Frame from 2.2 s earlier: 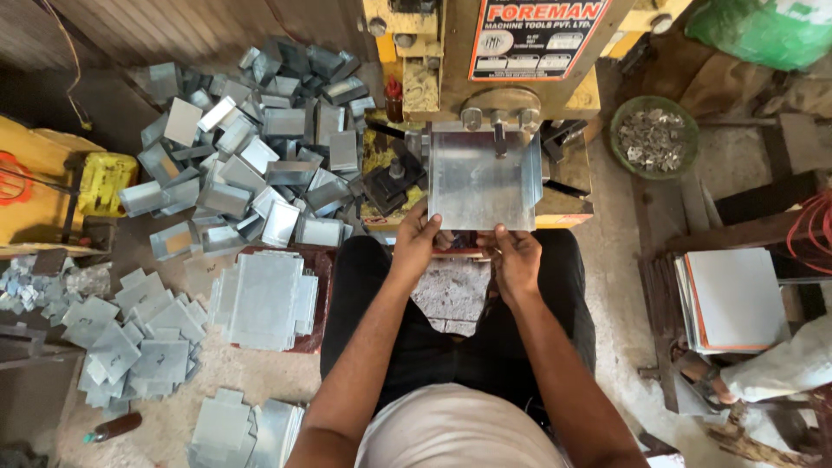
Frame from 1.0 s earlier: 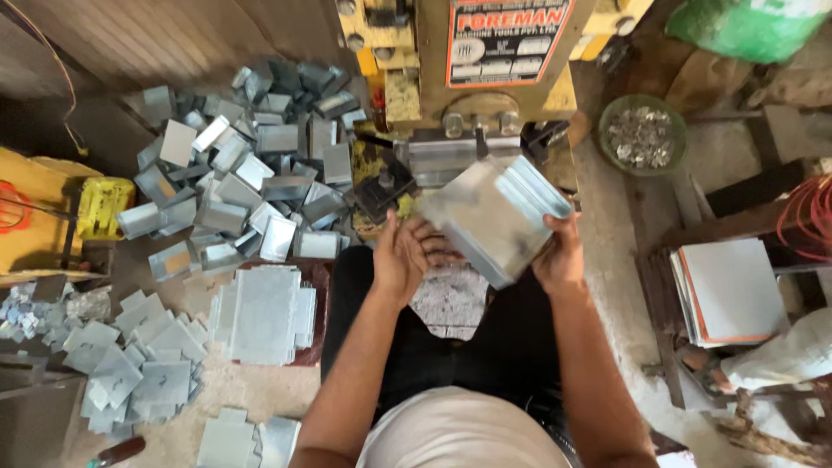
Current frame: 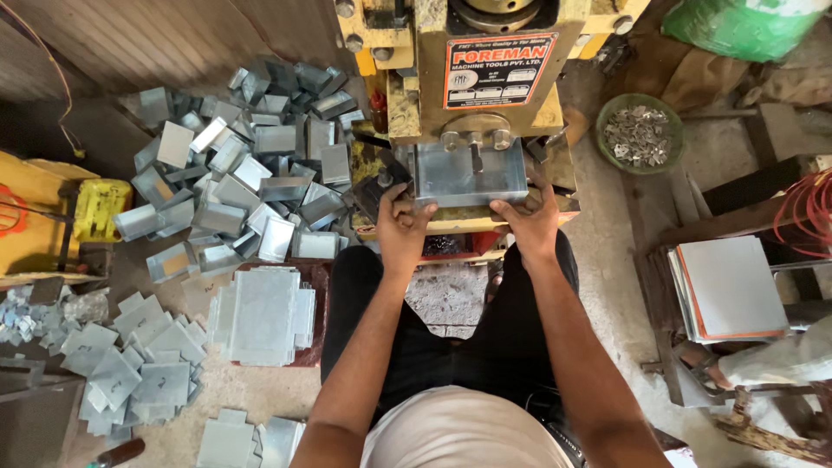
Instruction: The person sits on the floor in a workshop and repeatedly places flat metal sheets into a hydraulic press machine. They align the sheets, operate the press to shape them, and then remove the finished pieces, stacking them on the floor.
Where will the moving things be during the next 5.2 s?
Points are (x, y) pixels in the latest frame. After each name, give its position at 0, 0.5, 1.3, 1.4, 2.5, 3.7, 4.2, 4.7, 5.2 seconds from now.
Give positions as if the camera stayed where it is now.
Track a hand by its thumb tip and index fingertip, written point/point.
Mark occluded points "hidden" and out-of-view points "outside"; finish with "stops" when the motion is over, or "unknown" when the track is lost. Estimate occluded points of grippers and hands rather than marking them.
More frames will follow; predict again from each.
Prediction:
notched galvanized metal sheet: (471, 173) (479, 179) (221, 134) (266, 155) stops
notched galvanized metal sheet: (264, 315) (264, 315) (264, 315) (264, 315) (310, 261) (472, 210) (473, 200) (469, 195) (477, 183)
left hand: (434, 206)/(409, 186) (430, 223)/(421, 205) (265, 235)/(255, 220) (296, 244)/(266, 226) (209, 299)/(203, 287) (419, 254)/(429, 261) (420, 248)/(432, 238) (410, 226)/(426, 234) (397, 221)/(424, 208)
right hand: (495, 203)/(526, 171) (537, 200)/(528, 188) (418, 295)/(403, 271) (420, 295)/(407, 273) (414, 325)/(402, 306) (525, 234)/(532, 206) (522, 233)/(531, 207) (529, 216)/(528, 196) (562, 183)/(533, 185)

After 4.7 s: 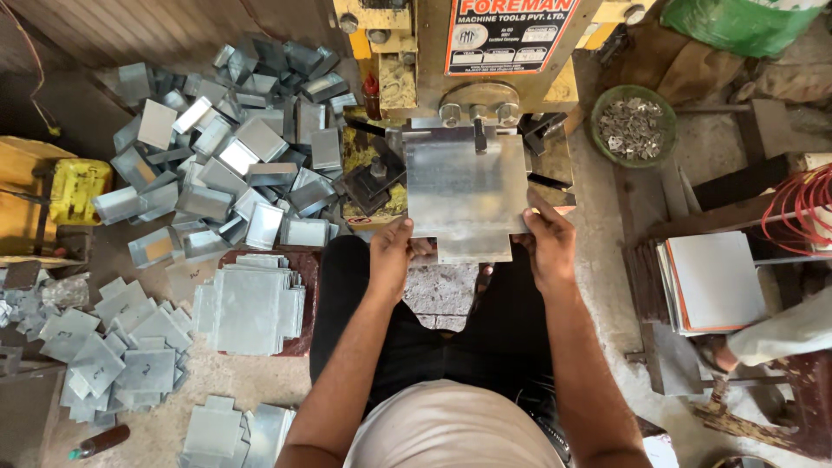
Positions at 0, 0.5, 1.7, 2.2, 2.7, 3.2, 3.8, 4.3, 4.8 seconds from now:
notched galvanized metal sheet: (467, 189) (475, 177) (468, 188) (480, 171) (501, 183) (469, 181) (467, 179) (470, 163) (487, 230)
left hand: (407, 219)/(423, 227) (394, 214)/(422, 201) (419, 230)/(424, 217) (393, 209)/(413, 202) (425, 221)/(439, 209) (426, 220)/(421, 197) (440, 282)/(451, 268) (469, 184)/(472, 213) (417, 218)/(443, 224)
right hand: (527, 212)/(527, 191) (560, 179)/(531, 180) (530, 233)/(533, 206) (573, 207)/(553, 187) (542, 199)/(537, 190) (478, 226)/(470, 228) (475, 226)/(474, 223) (488, 223)/(483, 221) (583, 213)/(536, 183)

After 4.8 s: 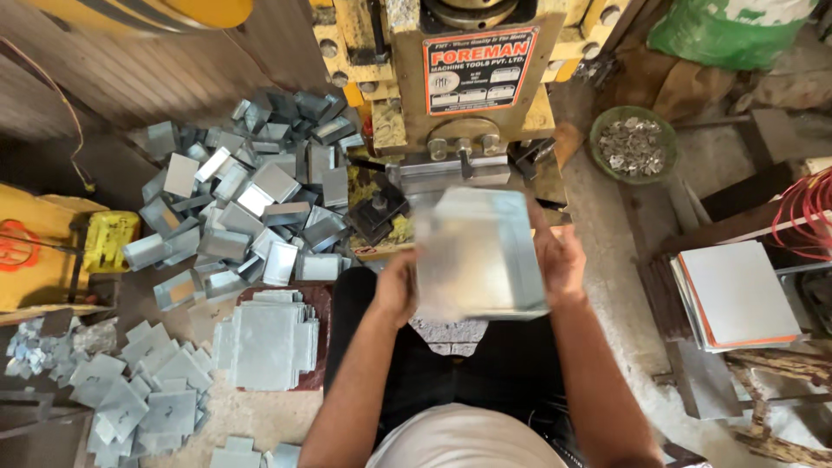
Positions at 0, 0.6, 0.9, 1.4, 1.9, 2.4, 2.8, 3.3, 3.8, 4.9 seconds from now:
notched galvanized metal sheet: (478, 255) (457, 189) (458, 186) (455, 183) (460, 197) (394, 275) (191, 203) hidden hidden hidden
notched galvanized metal sheet: (265, 343) (265, 343) (265, 343) (265, 343) (265, 343) (265, 343) (265, 343) (265, 343) (256, 352) (453, 281)
left hand: (413, 247)/(439, 252) (424, 230)/(405, 199) (423, 228)/(403, 199) (417, 222)/(390, 231) (430, 263)/(413, 232) (357, 289)/(371, 293) (255, 282)/(253, 275) (299, 351)/(292, 337) (253, 386)/(239, 405) (398, 296)/(409, 280)
right hand: (569, 234)/(523, 208) (480, 224)/(506, 188) (484, 222)/(509, 188) (481, 214)/(509, 179) (508, 226)/(519, 204) (442, 310)/(438, 270) (389, 356)/(380, 343) (376, 359)/(367, 349) (380, 343)/(371, 337) (501, 318)/(496, 285)

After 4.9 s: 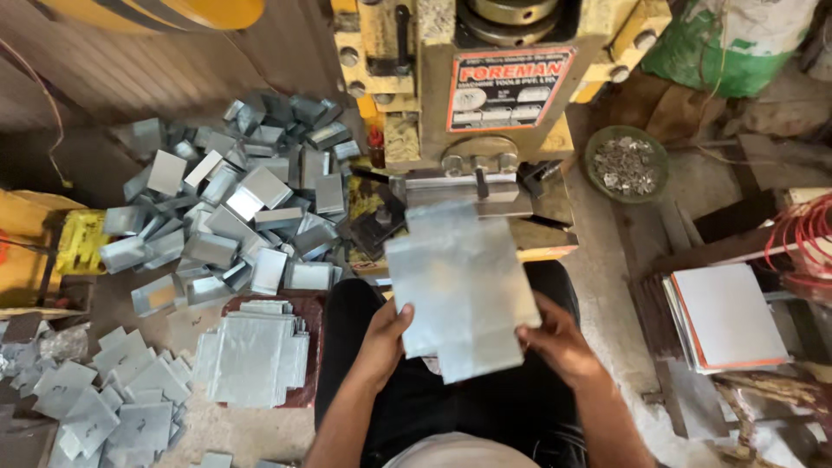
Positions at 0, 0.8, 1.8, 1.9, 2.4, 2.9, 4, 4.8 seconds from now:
notched galvanized metal sheet: (462, 291) (476, 234) (476, 204) (476, 221) (479, 230) (472, 220) (498, 220) (467, 217)
left hand: (410, 306)/(421, 289) (432, 276)/(437, 264) (394, 253)/(430, 250) (399, 251)/(449, 272) (448, 271)/(435, 242) (426, 263)/(435, 259) (437, 270)/(449, 250) (435, 273)/(437, 258)
right hand: (516, 332)/(509, 297) (527, 279)/(537, 243) (576, 228)/(534, 222) (557, 208)/(525, 214) (507, 388)/(483, 389) (540, 263)/(536, 237) (557, 227)/(545, 224) (482, 264)/(476, 270)

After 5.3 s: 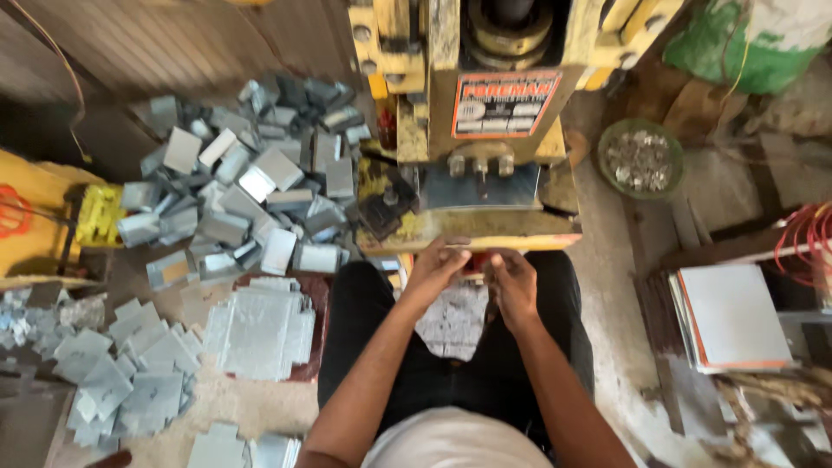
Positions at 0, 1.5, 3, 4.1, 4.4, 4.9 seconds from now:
notched galvanized metal sheet: (480, 186) (476, 192) (395, 261) (273, 144) stops
notched galvanized metal sheet: (259, 330) (259, 330) (259, 330) (259, 330) (247, 331) (293, 261)
left hand: (466, 251)/(468, 243) (441, 231)/(426, 197) (355, 288)/(356, 280) (282, 344)/(257, 342) (243, 358)/(236, 372) (265, 304)/(274, 300)
right hand: (494, 255)/(490, 253) (497, 227)/(527, 195) (441, 305)/(433, 259) (409, 315)/(399, 304) (412, 313)/(402, 304) (442, 299)/(432, 290)

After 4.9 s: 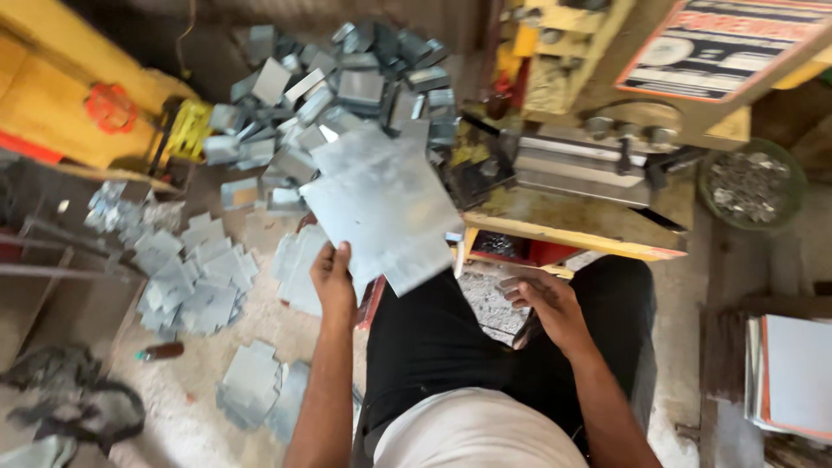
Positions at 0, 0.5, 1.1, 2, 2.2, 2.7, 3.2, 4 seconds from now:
notched galvanized metal sheet: (381, 211) (564, 246) (594, 212) (614, 206) (608, 218) (590, 221) (580, 214) (606, 185)
left hand: (345, 247)/(353, 244) (499, 257)/(505, 249) (518, 242)/(526, 237) (529, 233)/(551, 217) (552, 271)/(561, 242) (526, 221)/(531, 215) (518, 241)/(520, 216) (487, 213)/(519, 216)
right hand: (522, 286)/(512, 274) (609, 291)/(601, 275) (646, 255)/(659, 228) (679, 226)/(670, 217) (586, 322)/(569, 302) (651, 269)/(659, 247) (641, 268)/(638, 241) (714, 251)/(654, 227)

